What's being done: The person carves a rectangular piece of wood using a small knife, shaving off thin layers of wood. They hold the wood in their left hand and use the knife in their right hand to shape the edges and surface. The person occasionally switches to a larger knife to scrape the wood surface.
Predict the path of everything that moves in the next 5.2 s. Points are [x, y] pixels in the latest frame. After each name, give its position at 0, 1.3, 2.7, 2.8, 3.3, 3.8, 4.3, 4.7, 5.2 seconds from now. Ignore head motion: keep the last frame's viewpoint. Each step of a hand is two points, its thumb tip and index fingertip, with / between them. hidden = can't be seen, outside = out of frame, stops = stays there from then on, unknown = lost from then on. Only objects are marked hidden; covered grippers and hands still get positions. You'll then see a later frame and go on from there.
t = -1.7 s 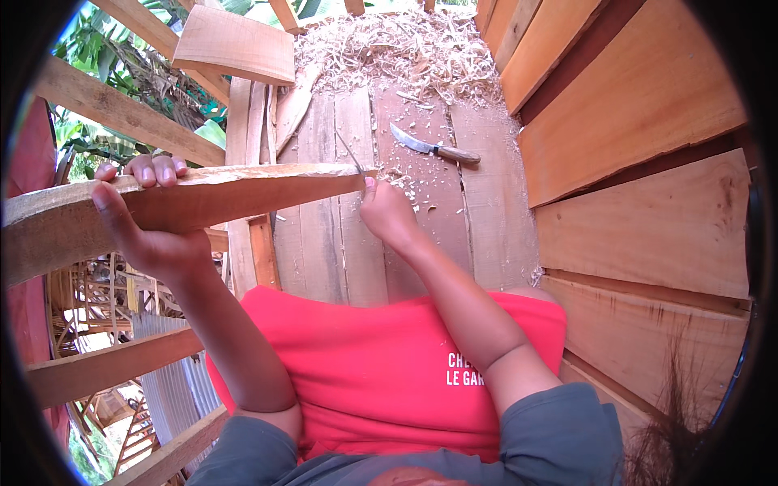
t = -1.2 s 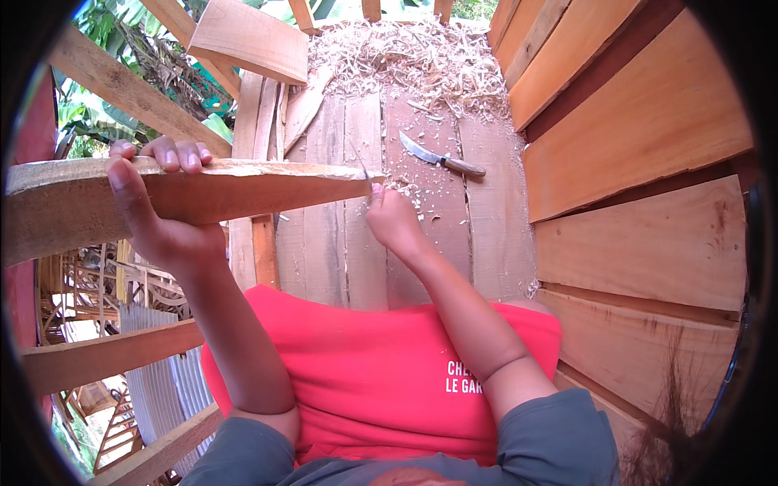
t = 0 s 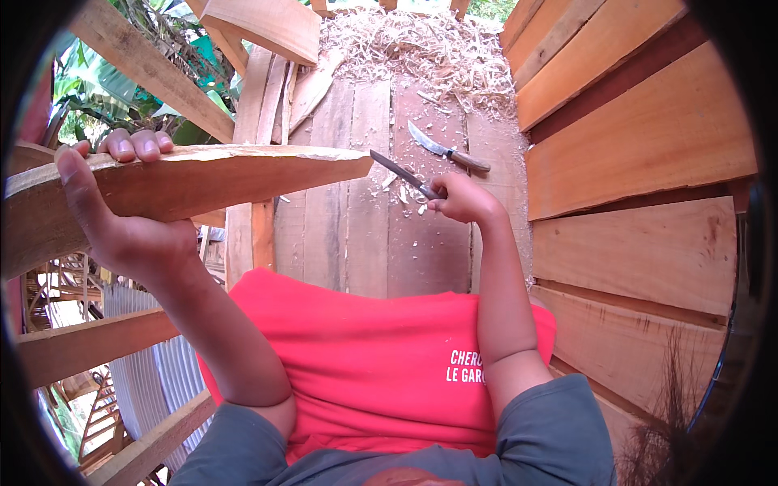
tapered wooden plank: [194, 182] [170, 221] [145, 269] [143, 269] [152, 257] stops
straight narrow knife with dark handle: [413, 182] [315, 253] stops
curved knife with wooden handle: [449, 153] [463, 183] [405, 142] [400, 171] [459, 204] [458, 160] [440, 197] [453, 186] [472, 129]
left hand: [68, 163]/[92, 144] [43, 211]/[68, 171] [36, 263]/[50, 210] [39, 256]/[53, 203] [42, 243]/[58, 191] [37, 243]/[57, 190] [46, 240]/[63, 194] [51, 231]/[71, 185] [47, 235]/[69, 184]
right hand: [435, 207]/[440, 202] [473, 189]/[477, 180] [420, 142]/[420, 139] [412, 157]/[413, 153] [470, 198]/[467, 191] [470, 169]/[468, 161] [454, 188]/[447, 181] [467, 175]/[458, 171] [487, 131]/[478, 125]

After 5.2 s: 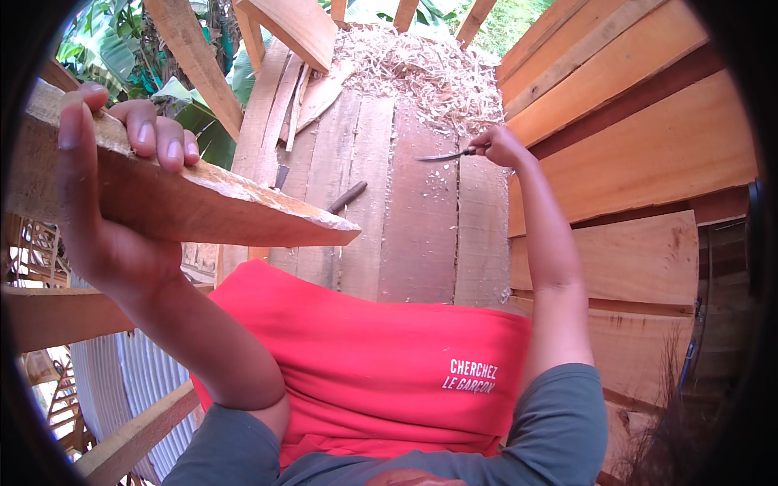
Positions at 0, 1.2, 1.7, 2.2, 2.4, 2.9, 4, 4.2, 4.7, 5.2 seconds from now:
tapered wooden plank: [185, 202] [190, 193] [183, 194] [180, 196] [181, 192] [178, 197] [176, 198] [175, 194] [158, 199] [158, 202]
curved knife with wooden handle: [466, 152] [447, 226] [452, 171] [457, 139] [436, 231] [412, 213] [447, 227] [442, 235] [454, 236] [442, 193]
left hand: [67, 131]/[112, 87] [87, 119]/[120, 83] [87, 116]/[121, 84] [77, 121]/[117, 84] [78, 121]/[123, 80] [75, 127]/[114, 89] [66, 126]/[106, 86] [70, 121]/[114, 78] [66, 127]/[109, 86] [66, 130]/[100, 91]
right hand: [479, 155]/[471, 149] [458, 213]/[448, 210] [463, 165]/[461, 165] [465, 141]/[463, 143] [446, 221]/[437, 219] [429, 206]/[419, 202] [461, 217]/[451, 213] [457, 223]/[449, 218] [469, 224]/[458, 219] [449, 192]/[447, 185]

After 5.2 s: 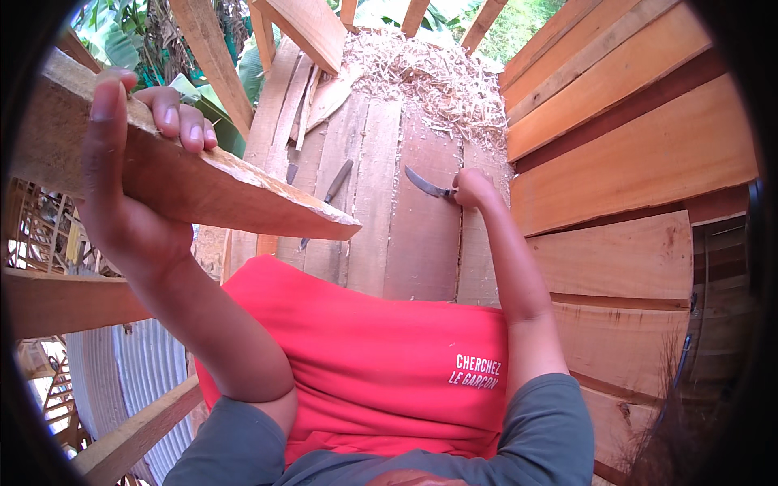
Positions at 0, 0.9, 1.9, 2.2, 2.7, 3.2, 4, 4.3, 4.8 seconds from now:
tapered wooden plank: [192, 187] [220, 112] [295, 119] [286, 127] [302, 128] [290, 130] [314, 116] [301, 108] [304, 107]
straight narrow knife with dark handle: [328, 199] hidden [426, 181] [400, 180] [422, 187] [409, 181] [414, 170] [428, 174] [430, 173]
curved knife with wooden handle: [445, 194] [447, 196] [460, 189] stops
left hand: [101, 106]/[136, 74] [246, 92]/[258, 65] [280, 37]/[267, 44] [265, 43]/[256, 46] [268, 37]/[256, 43] [259, 36]/[233, 50] [290, 67]/[315, 55] [275, 61]/[296, 55] [286, 63]/[303, 57]
right hand: [452, 194]/[449, 187] [438, 200]/[443, 196] [389, 194]/[389, 217] [389, 192]/[388, 211] [389, 195]/[391, 214] [376, 193]/[381, 210] [385, 186]/[384, 204] stops

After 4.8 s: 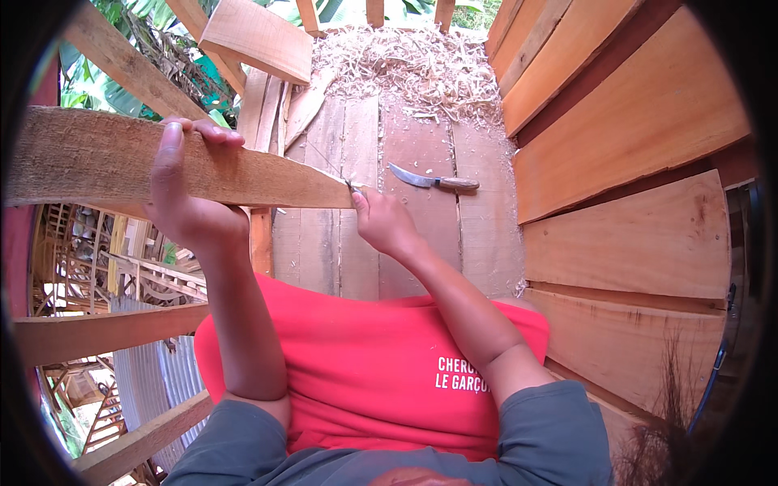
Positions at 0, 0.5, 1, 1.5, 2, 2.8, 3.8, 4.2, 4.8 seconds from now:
tapered wooden plank: [197, 168] [196, 171] [200, 170] [204, 169] [210, 171] [204, 178] [204, 186] [203, 169] [208, 168]
straight narrow knife with dark handle: [349, 185] [349, 188] [371, 194] [372, 195] [379, 193] [343, 190] [359, 195] [357, 190] [353, 184]
left hand: [164, 144]/[185, 124] [158, 143]/[181, 127] [160, 143]/[183, 126] [160, 143]/[183, 123] [157, 149]/[183, 117] [153, 155]/[182, 123] [142, 174]/[172, 138] [152, 150]/[179, 120] [162, 145]/[190, 113]
right hand: [351, 193]/[359, 207] [352, 199]/[364, 214] [363, 200]/[374, 212] [369, 198]/[377, 216] [372, 195]/[382, 210] [357, 193]/[368, 209] [371, 195]/[381, 212] [361, 194]/[369, 210] [369, 197]/[379, 211]

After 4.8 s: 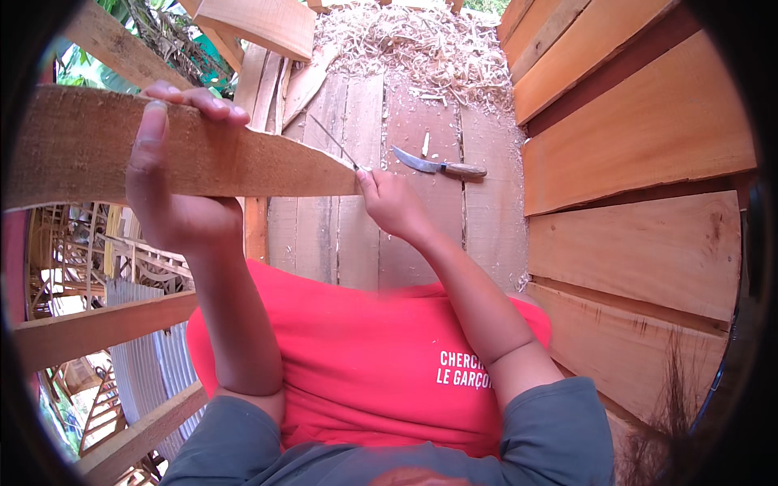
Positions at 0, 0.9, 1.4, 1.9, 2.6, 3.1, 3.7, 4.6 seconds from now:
tapered wooden plank: [194, 154] [135, 191] [148, 192] [152, 199] [156, 208] [161, 222] [173, 231] [177, 233]
right hand: [372, 182]/[383, 197] [337, 205]/[345, 171] [338, 205]/[345, 170] [340, 206]/[345, 171] [339, 208]/[345, 172] [349, 192]/[349, 174] [366, 179]/[376, 199] [362, 186]/[372, 203]

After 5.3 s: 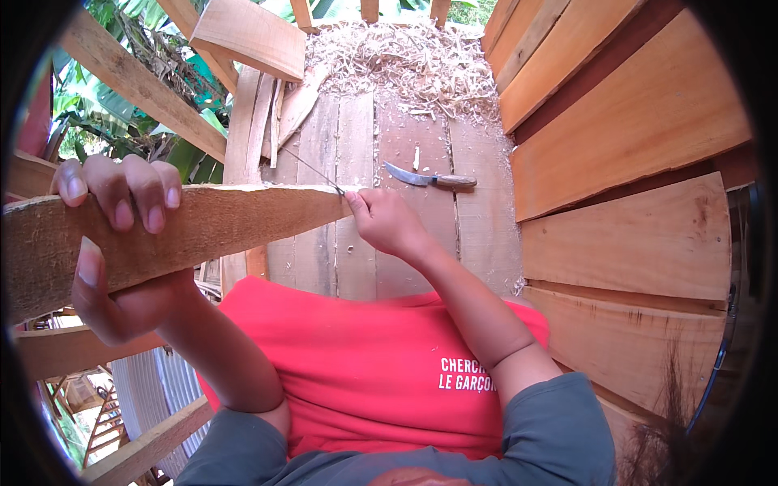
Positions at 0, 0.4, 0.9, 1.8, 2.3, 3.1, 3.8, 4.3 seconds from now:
tapered wooden plank: [194, 224] [198, 219] [188, 194] [185, 186] [191, 194] [188, 194] [193, 195] [202, 203]
straight narrow knife with dark handle: [340, 192] [377, 192] [358, 192] [349, 188] [358, 187] [361, 187] [359, 189] [351, 190]
left hand: [89, 279]/[78, 185] [85, 279]/[75, 176] [75, 187]/[108, 128] [120, 166]/[134, 125] [115, 155]/[66, 121] [85, 292]/[61, 171] [108, 348]/[70, 227] [47, 299]/[74, 144]
right hand: [356, 189]/[362, 208] [381, 196]/[388, 209] [362, 194]/[367, 202] [358, 192]/[364, 206] [363, 189]/[370, 207] [368, 191]/[379, 211] [366, 193]/[375, 211] [357, 192]/[368, 206]

